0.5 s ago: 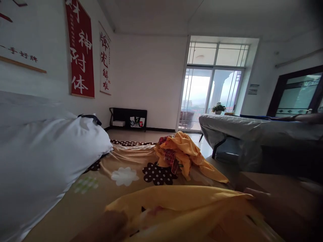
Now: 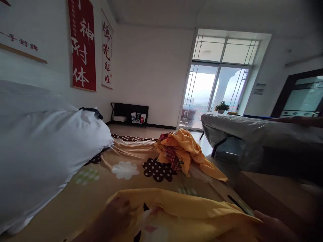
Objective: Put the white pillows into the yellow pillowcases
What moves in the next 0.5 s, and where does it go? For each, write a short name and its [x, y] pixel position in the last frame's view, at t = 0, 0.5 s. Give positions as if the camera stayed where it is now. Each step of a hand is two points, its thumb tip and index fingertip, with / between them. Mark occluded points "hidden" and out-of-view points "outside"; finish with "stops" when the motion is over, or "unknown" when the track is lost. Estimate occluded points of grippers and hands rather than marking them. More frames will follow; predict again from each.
yellow pillowcase with cartoon print: [182, 216] [160, 195]
left hand: [132, 215]/[135, 215] [109, 149]/[108, 149]

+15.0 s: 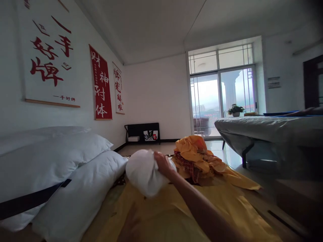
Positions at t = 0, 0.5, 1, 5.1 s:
yellow pillowcase with cartoon print: [174, 212] [174, 212] [174, 212] [128, 223]
white pillow: [147, 172] [193, 132] hidden hidden
left hand: [139, 216]/[142, 200] [170, 182]/[150, 159] [151, 168]/[159, 167] [156, 193]/[151, 198]

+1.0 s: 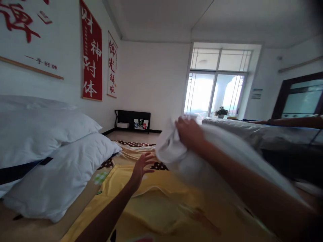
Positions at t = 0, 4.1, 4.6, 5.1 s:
yellow pillowcase with cartoon print: [159, 210] [116, 202] [124, 207] [124, 200]
left hand: [145, 154]/[151, 153] [144, 176]/[138, 180] [140, 175]/[141, 177] [134, 183]/[136, 180]

